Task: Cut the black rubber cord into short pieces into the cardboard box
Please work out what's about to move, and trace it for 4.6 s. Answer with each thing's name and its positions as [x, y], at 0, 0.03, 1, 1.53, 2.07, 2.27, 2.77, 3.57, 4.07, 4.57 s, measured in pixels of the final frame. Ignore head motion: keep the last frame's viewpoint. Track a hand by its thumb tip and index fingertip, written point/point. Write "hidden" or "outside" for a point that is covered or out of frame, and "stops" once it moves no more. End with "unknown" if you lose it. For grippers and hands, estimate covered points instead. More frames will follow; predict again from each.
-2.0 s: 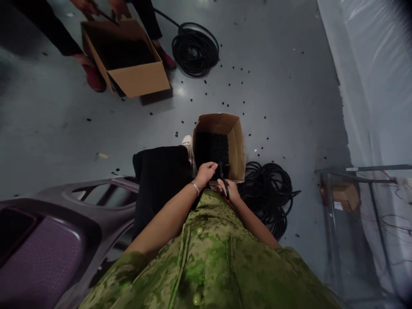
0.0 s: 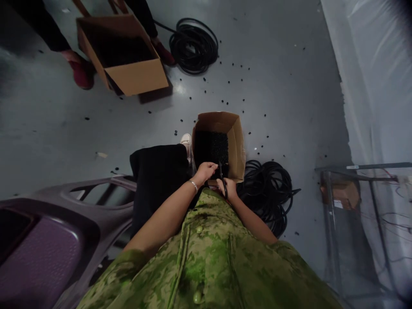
black-handled scissors: [223, 180] [223, 180] [224, 178] [223, 177] [222, 177] [221, 177] [218, 172] [233, 172] [237, 172] [237, 175]
black rubber cord: [217, 167] [217, 167] [215, 163] [215, 165] [214, 163] [212, 160] [214, 151] [223, 150] [231, 153] [229, 152]
left hand: [219, 165]/[218, 169] [219, 165]/[218, 169] [215, 164]/[216, 164] [215, 166]/[217, 166] [213, 165]/[214, 165] [213, 162]/[213, 163] [214, 155]/[214, 153] [227, 153]/[228, 155] [234, 158]/[234, 156] [232, 156]/[233, 155]
right hand: [217, 178]/[219, 187] [217, 178]/[219, 187] [218, 177]/[220, 185] [217, 174]/[218, 183] [216, 177]/[219, 185] [215, 178]/[219, 186] [206, 176]/[207, 170] [213, 191]/[219, 184] [221, 186]/[219, 177] [214, 197]/[216, 181]

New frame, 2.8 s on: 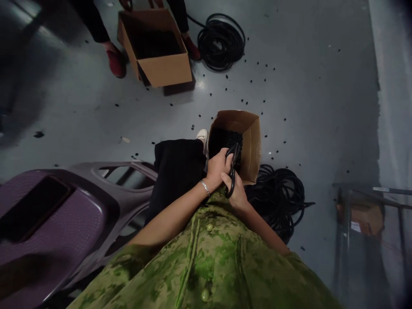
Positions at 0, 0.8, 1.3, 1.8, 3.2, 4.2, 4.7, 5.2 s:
black-handled scissors: [232, 173] [251, 175] [255, 176] [255, 179] [253, 176] [244, 173] [240, 172] [236, 172]
black rubber cord: [230, 150] [242, 152] [251, 155] [249, 154] [248, 155] [232, 155] [225, 156] [228, 160]
left hand: [230, 155]/[230, 152] [247, 155]/[246, 157] [254, 161]/[254, 159] [252, 159]/[252, 158] [251, 160]/[251, 159] [237, 157]/[237, 158] [229, 156]/[227, 158] [230, 160]/[230, 162]
right hand: [221, 175]/[222, 169] [229, 192]/[234, 186] [237, 188]/[236, 179] [229, 198]/[232, 182] [235, 191]/[234, 182] [234, 179]/[233, 180] unknown

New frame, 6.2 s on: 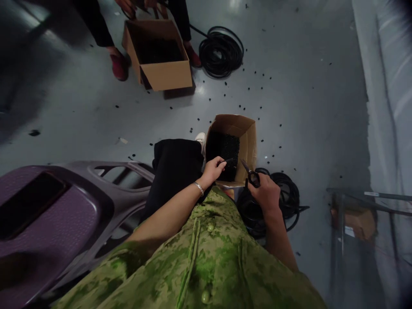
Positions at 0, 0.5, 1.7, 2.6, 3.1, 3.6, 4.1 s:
black-handled scissors: [250, 173] [261, 173] [257, 177] [234, 181] [232, 178] stops
right hand: [250, 179]/[255, 175] [263, 179]/[267, 177] [254, 183]/[259, 178] [228, 181]/[228, 178] stops

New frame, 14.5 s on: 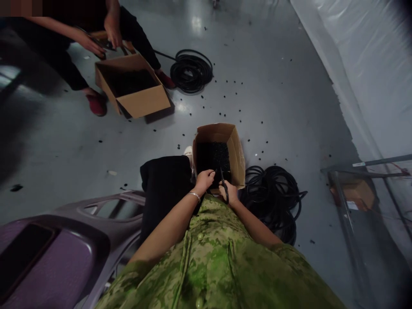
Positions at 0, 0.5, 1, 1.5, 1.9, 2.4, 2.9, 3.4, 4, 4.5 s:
left hand: [215, 173]/[217, 173] [214, 173]/[217, 172] [216, 173]/[218, 175] [217, 175]/[218, 179] [217, 175]/[217, 181] [216, 174]/[216, 176] [218, 178]/[218, 184] [218, 177]/[217, 183] stops

